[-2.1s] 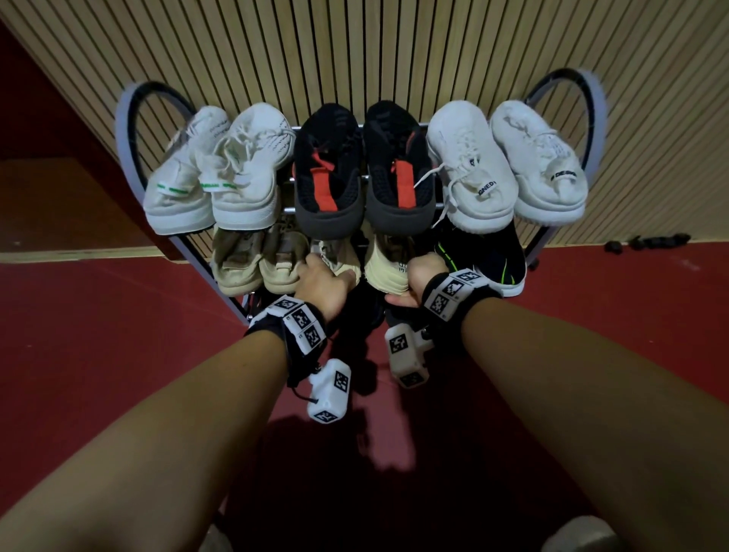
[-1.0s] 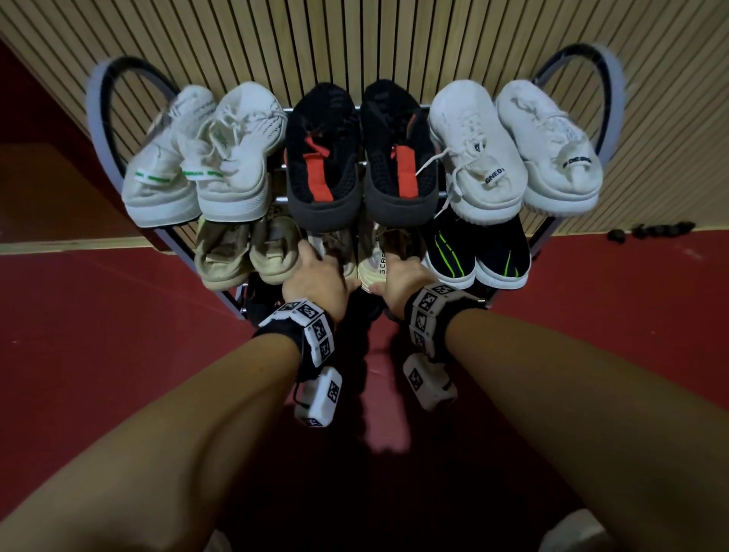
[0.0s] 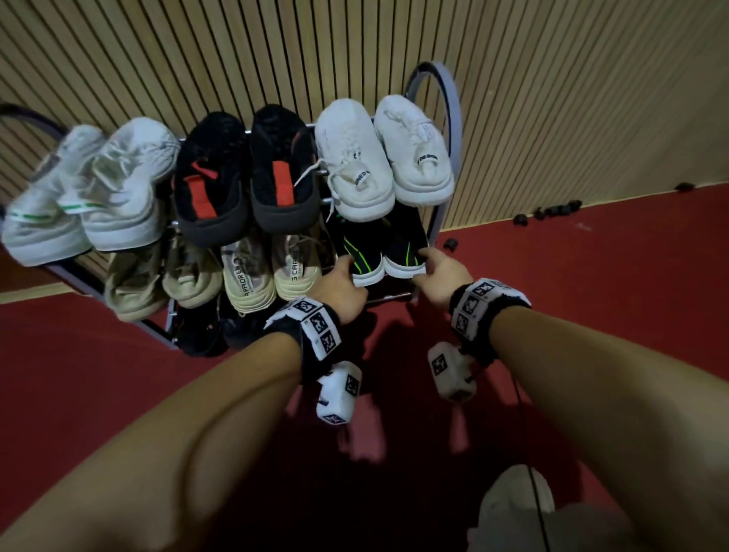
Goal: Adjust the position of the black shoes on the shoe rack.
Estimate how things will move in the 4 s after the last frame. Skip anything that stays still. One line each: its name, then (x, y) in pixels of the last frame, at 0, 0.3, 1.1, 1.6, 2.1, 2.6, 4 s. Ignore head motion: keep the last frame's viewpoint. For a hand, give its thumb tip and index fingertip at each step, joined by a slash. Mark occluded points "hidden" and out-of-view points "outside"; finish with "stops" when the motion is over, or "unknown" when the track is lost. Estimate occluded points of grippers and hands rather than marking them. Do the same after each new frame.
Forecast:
plain black shoe: (198, 329) (198, 329) (198, 329) (198, 329) (198, 329) (198, 329) (149, 346)
plain black shoe: (241, 327) (241, 327) (241, 327) (241, 327) (241, 327) (241, 327) (228, 335)
left hand: (362, 288)/(353, 257) (365, 267)/(352, 261) (360, 290)/(352, 274) (359, 278)/(352, 261) (298, 351)/(292, 342) (212, 368)/(202, 361) (124, 369)/(128, 368)
right hand: (418, 276)/(421, 252) (405, 256)/(417, 256) (412, 278)/(424, 267) (416, 266)/(417, 263) (344, 330)/(342, 329) (267, 348)/(262, 339) (246, 351)/(233, 338)

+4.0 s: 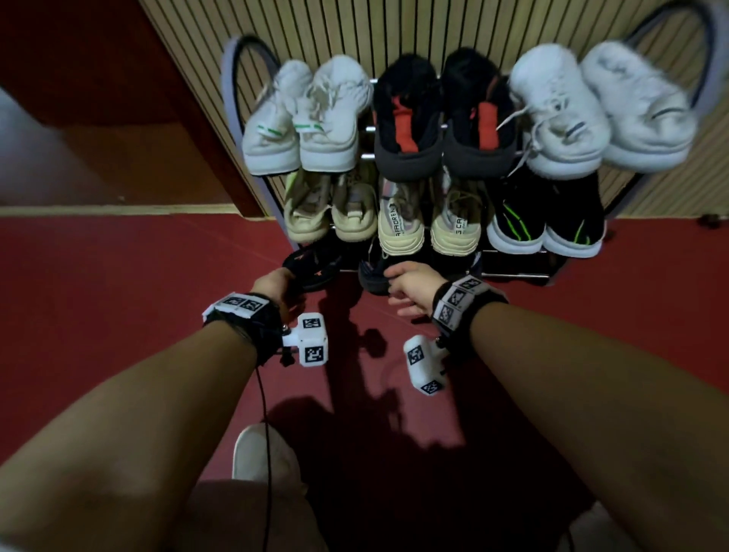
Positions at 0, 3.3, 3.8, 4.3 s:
plain black shoe: (312, 265) hidden hidden (331, 264)

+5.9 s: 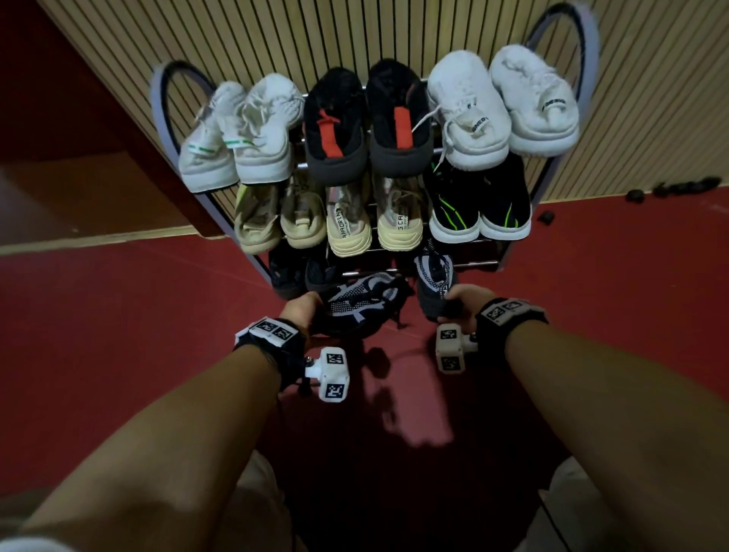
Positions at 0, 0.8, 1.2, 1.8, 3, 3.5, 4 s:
black and white patterned sneaker: (362, 303) (376, 309) (383, 308) (385, 299) (380, 274) stops
black and white patterned sneaker: (434, 279) (411, 276) (416, 277) (418, 277) (416, 274) stops
left hand: (326, 303)/(329, 306) (356, 290)/(346, 286) (356, 285)/(345, 284) (373, 291)/(374, 294) (315, 243)/(292, 255) unknown
right hand: (445, 305)/(439, 302) (421, 292)/(419, 291) (425, 290)/(424, 290) (427, 292)/(424, 292) (414, 274)/(416, 278) unknown

